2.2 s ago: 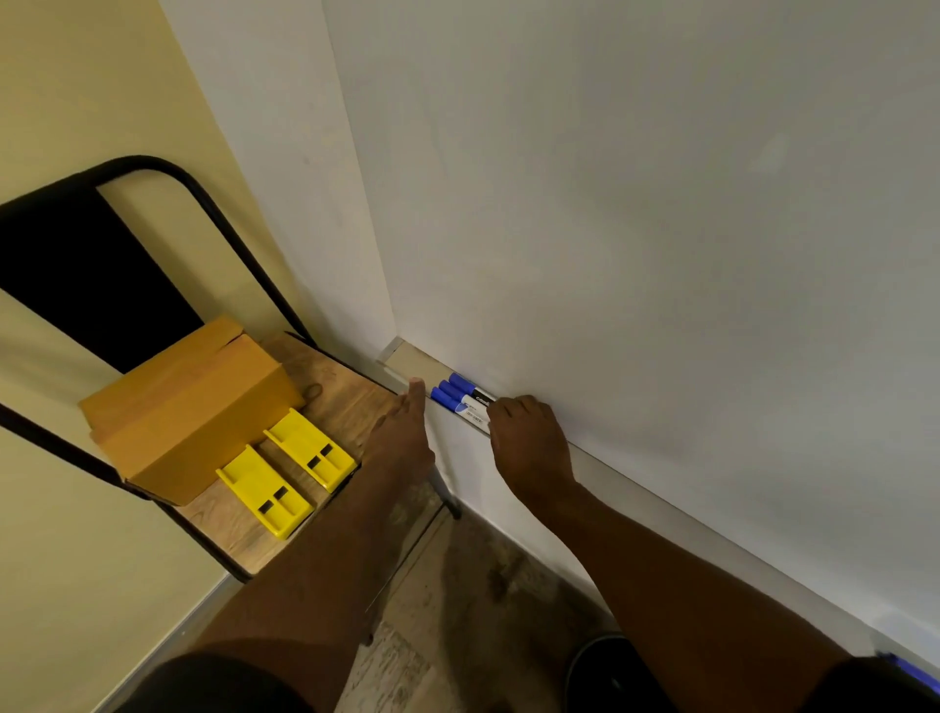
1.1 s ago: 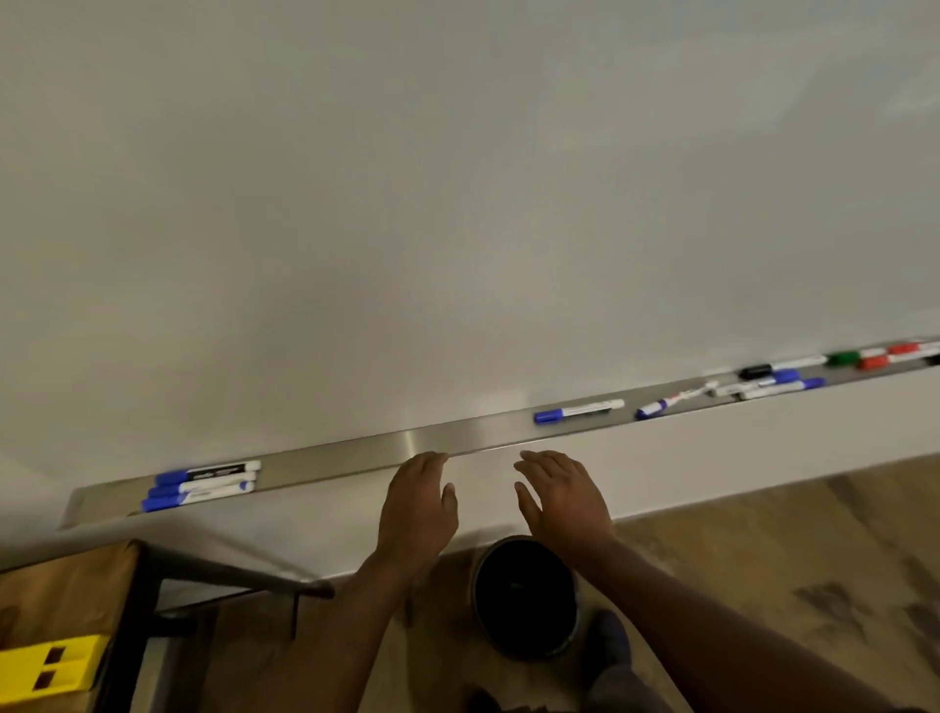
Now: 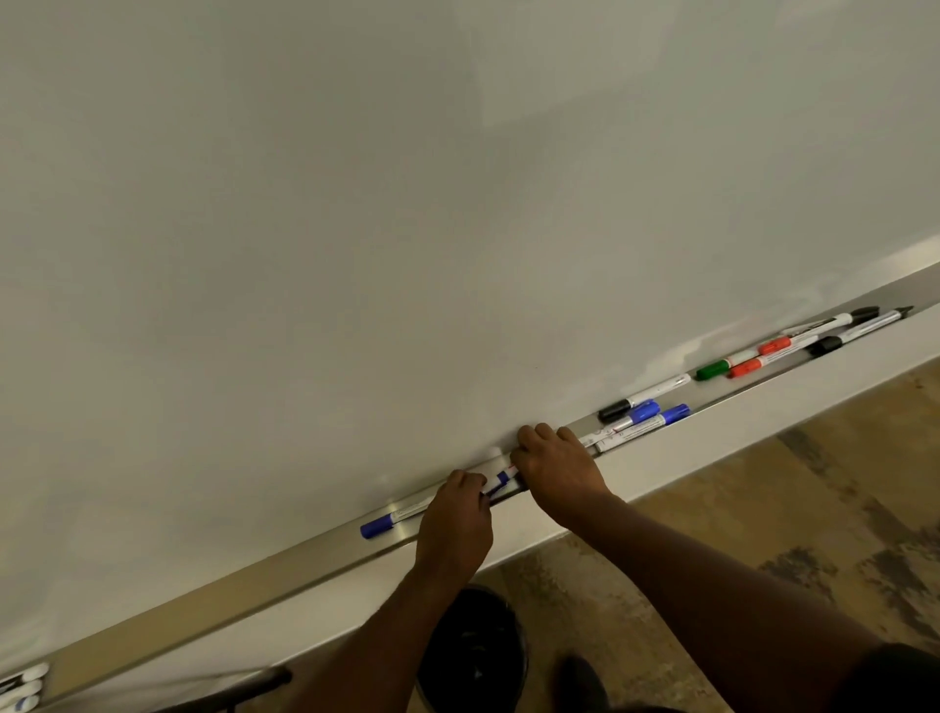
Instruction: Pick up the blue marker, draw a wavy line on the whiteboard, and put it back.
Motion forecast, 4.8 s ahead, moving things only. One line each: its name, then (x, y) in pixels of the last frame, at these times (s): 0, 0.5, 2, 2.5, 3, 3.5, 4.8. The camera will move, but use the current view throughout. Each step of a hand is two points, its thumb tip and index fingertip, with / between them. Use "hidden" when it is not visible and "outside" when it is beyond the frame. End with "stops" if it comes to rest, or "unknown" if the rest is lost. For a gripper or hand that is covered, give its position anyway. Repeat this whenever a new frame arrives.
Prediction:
blue marker with red-printed white barrel: (508, 475) (484, 473) (107, 516) hidden hidden hidden hidden
left hand: (484, 488)/(485, 477) (440, 480)/(451, 467) outside unknown
right hand: (535, 482)/(527, 470) (498, 486)/(492, 466) (98, 573)/(76, 555) unknown

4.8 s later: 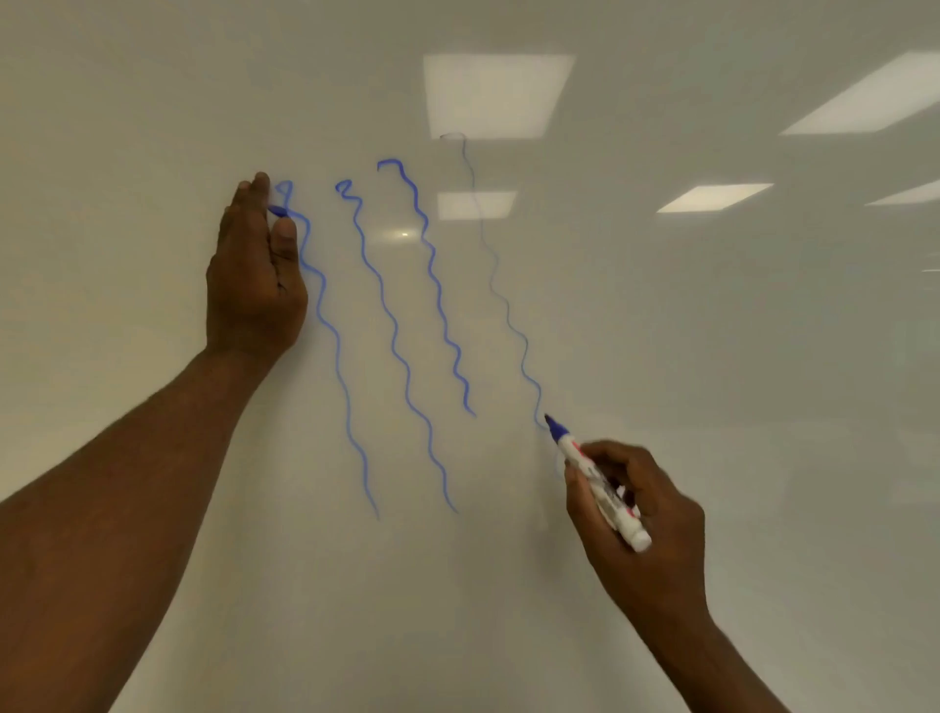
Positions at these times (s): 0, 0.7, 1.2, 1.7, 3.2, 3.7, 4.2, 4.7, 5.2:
blue marker with red-printed white barrel: (599, 485) (556, 180) (646, 454) outside outside outside outside outside outside
left hand: (276, 224)/(254, 182) (276, 230)/(254, 183) (278, 245)/(261, 205) (364, 549)/(384, 532) outside outside outside outside outside
right hand: (573, 479)/(579, 453) (540, 182)/(542, 187) (621, 440)/(623, 438) outside outside outside outside outside outside

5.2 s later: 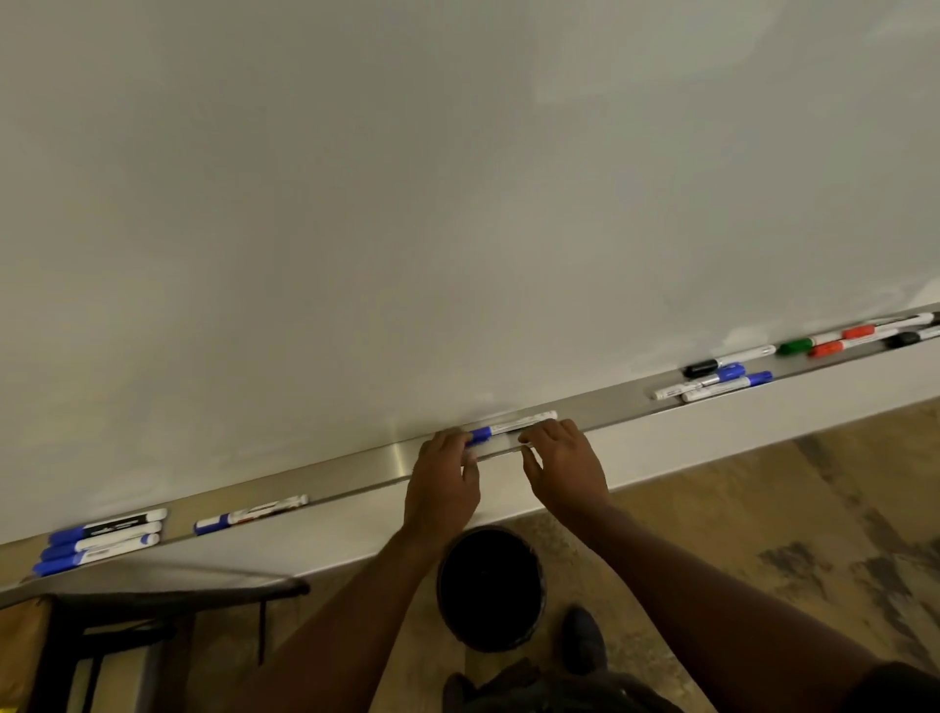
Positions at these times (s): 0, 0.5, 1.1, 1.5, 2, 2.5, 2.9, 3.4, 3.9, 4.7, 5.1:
blue marker with black-and-white barrel: (511, 426) (500, 433) (507, 447) (450, 462) (406, 471) (387, 454) (429, 330) hidden hidden hidden outside
left hand: (471, 454)/(472, 437) (479, 444)/(479, 431) (469, 431)/(490, 417) (423, 436)/(457, 436) (380, 445)/(414, 463) (343, 406)/(384, 417) (137, 157)/(176, 187) unknown
right hand: (528, 454)/(526, 446) (528, 447)/(518, 433) (524, 453)/(517, 465) (454, 461)/(438, 500) (418, 483)/(398, 508) (403, 470)/(384, 507) (430, 337)/(405, 341) unknown

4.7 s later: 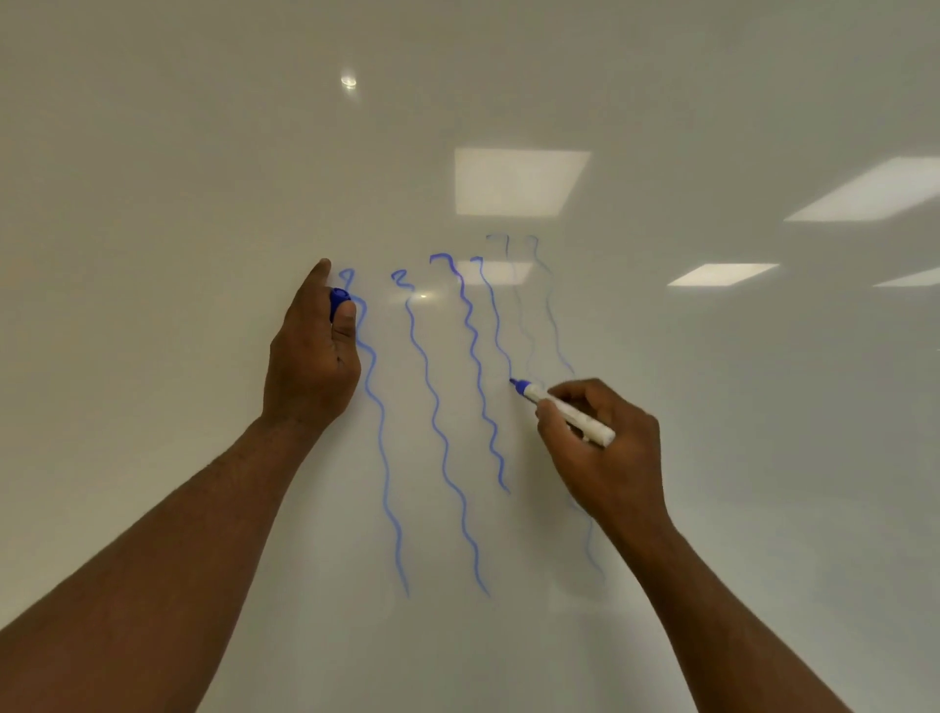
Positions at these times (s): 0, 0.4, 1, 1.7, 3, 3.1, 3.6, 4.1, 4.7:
blue marker with black-and-white barrel: (564, 413) (616, 578) outside outside outside outside outside outside outside
left hand: (341, 305)/(321, 264) (342, 305)/(321, 268) (391, 691)/(417, 679) outside outside outside outside outside outside
right hand: (550, 414)/(553, 417) (592, 580)/(600, 583) outside outside outside outside outside outside outside

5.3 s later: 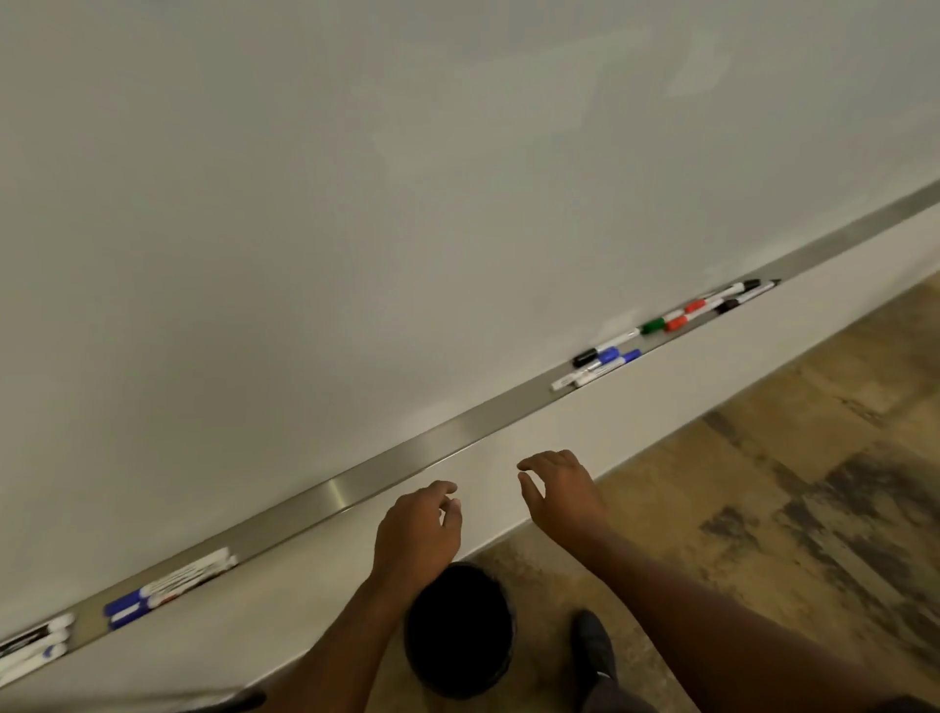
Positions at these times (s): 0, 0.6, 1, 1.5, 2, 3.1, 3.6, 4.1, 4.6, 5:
blue Camlin marker with black label: (607, 368) (607, 368) (609, 367) (618, 359) (568, 431) (387, 499) (355, 502) (304, 283) outside hidden
left hand: (453, 495)/(453, 478) (581, 399)/(575, 389) (586, 384)/(583, 386) (588, 381)/(597, 389) (526, 392)/(542, 390) (331, 464)/(361, 465) (258, 454)/(293, 455) (151, 206)/(183, 211) unknown
right hand: (522, 473)/(519, 463) (625, 377)/(635, 363) (628, 356)/(639, 351) (632, 342)/(642, 339) (550, 390)/(537, 420) (375, 490)/(368, 517) (359, 503)/(343, 498) (329, 270)/(278, 238) unknown

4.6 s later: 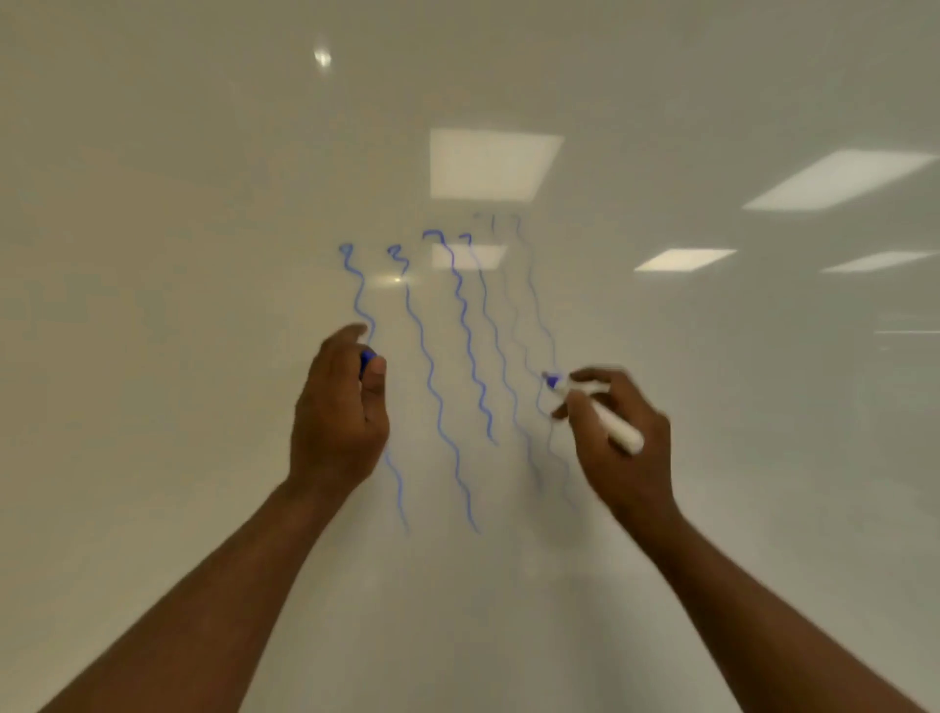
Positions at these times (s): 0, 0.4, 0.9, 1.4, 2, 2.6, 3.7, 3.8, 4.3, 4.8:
blue Camlin marker with black label: (593, 413) (608, 219) (620, 253) (692, 405) (645, 710) outside outside outside outside outside
left hand: (373, 358)/(370, 340) (335, 268)/(317, 236) (332, 277)/(314, 237) (333, 279)/(312, 242) (376, 495)/(389, 493) outside outside outside outside outside
right hand: (575, 392)/(571, 387) (593, 216)/(595, 209) (610, 253)/(606, 257) (686, 402)/(673, 405) (622, 699)/(625, 689) outside outside outside outside outside

